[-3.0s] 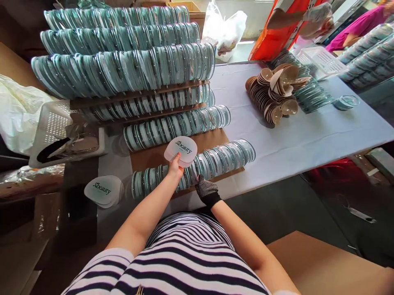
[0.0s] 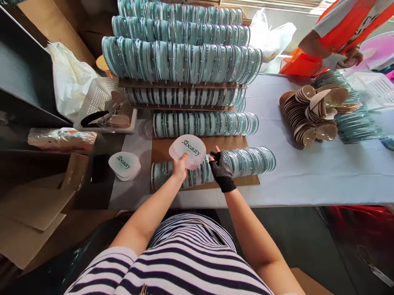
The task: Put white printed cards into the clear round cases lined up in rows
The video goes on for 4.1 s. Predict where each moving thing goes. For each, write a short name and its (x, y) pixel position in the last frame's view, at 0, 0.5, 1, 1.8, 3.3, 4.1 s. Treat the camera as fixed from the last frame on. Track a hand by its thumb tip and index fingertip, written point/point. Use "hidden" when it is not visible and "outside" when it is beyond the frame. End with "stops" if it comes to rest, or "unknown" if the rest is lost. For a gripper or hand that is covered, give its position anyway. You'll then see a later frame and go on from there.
stack of white printed cards: (188, 151) (174, 151) (176, 151) (174, 151) (157, 154) (156, 153)
left hand: (188, 152)/(183, 148) (176, 153)/(171, 150) (174, 149)/(171, 148) (172, 151)/(171, 150) (155, 152)/(152, 151) (154, 152)/(154, 150)
right hand: (208, 159)/(209, 153) (206, 173)/(205, 166) (189, 184)/(191, 183) (182, 177)/(181, 185) (187, 206)/(183, 191) (179, 184)/(180, 184)

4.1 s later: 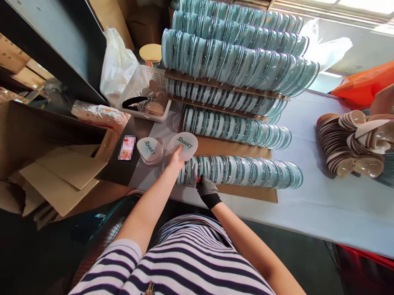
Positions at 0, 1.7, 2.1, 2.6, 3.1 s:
stack of white printed cards: (183, 146) (178, 156) (148, 142) (152, 145) (152, 145)
white printed card: hidden (187, 155) (207, 165) (188, 186) hidden
left hand: (181, 145)/(181, 143) (184, 157)/(178, 153) (151, 143)/(135, 137) (182, 173)/(179, 168) unknown
right hand: (199, 181)/(198, 182) (193, 167)/(193, 158) (211, 176)/(210, 174) (191, 196)/(188, 183) (187, 185)/(186, 182)

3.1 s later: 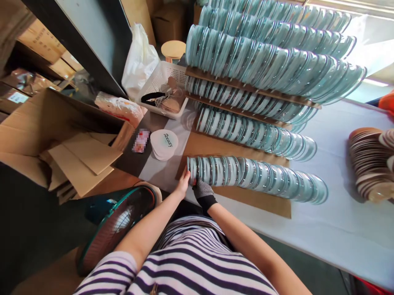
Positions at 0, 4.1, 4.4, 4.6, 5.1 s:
row of clear round cases: (254, 175) (269, 168) (255, 163) (247, 161) (244, 161)
right hand: (195, 185)/(194, 182) (205, 145)/(204, 147) (192, 144)/(191, 144) (193, 157)/(193, 157) (202, 160)/(203, 160)

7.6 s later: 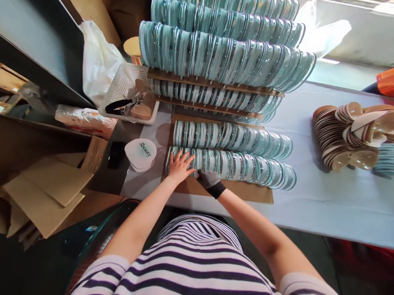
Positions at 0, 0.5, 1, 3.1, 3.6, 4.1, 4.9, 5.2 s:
left hand: (194, 169)/(195, 156) (203, 171)/(206, 158) (205, 171)/(207, 159) (204, 170)/(206, 158) (221, 170)/(223, 157) (219, 170)/(220, 157) (231, 173)/(232, 158) (233, 173)/(233, 159)
right hand: (198, 174)/(198, 173) (211, 156)/(212, 157) (210, 156)/(211, 155) unknown

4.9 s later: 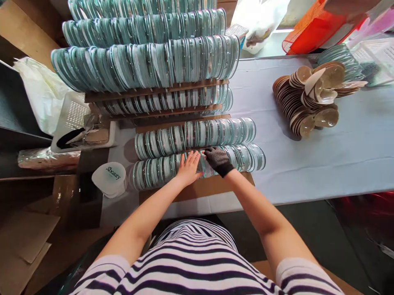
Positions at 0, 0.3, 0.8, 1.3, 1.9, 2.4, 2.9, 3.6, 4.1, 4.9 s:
row of clear round cases: (199, 166) (199, 166) (198, 165) (197, 167) (199, 166) (197, 165) (201, 165) (202, 168) (201, 167) (207, 166)
left hand: (200, 172)/(198, 156) (203, 171)/(201, 157) (203, 171)/(202, 156) (215, 169)/(213, 154) (216, 169)/(213, 154) (226, 167)/(224, 150) (231, 169)/(228, 152) (233, 170)/(232, 153) (241, 167)/(237, 152) (256, 165)/(252, 150)
right hand: (204, 159)/(204, 158) (199, 153)/(200, 151) (209, 182)/(208, 181) (217, 150)/(217, 151) (221, 177)/(219, 178) unknown

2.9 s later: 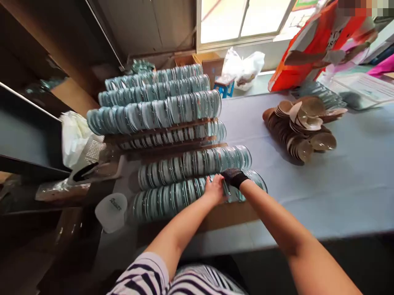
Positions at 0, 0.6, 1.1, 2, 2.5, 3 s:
row of clear round cases: (197, 193) (197, 196) (197, 195) (202, 193) (202, 192) (206, 191)
left hand: (228, 195)/(223, 178) (230, 197)/(227, 178) (239, 193)/(232, 177) (254, 190)/(247, 174) stops
right hand: (221, 177)/(222, 175) (241, 199)/(237, 199) (232, 174)/(231, 174) unknown

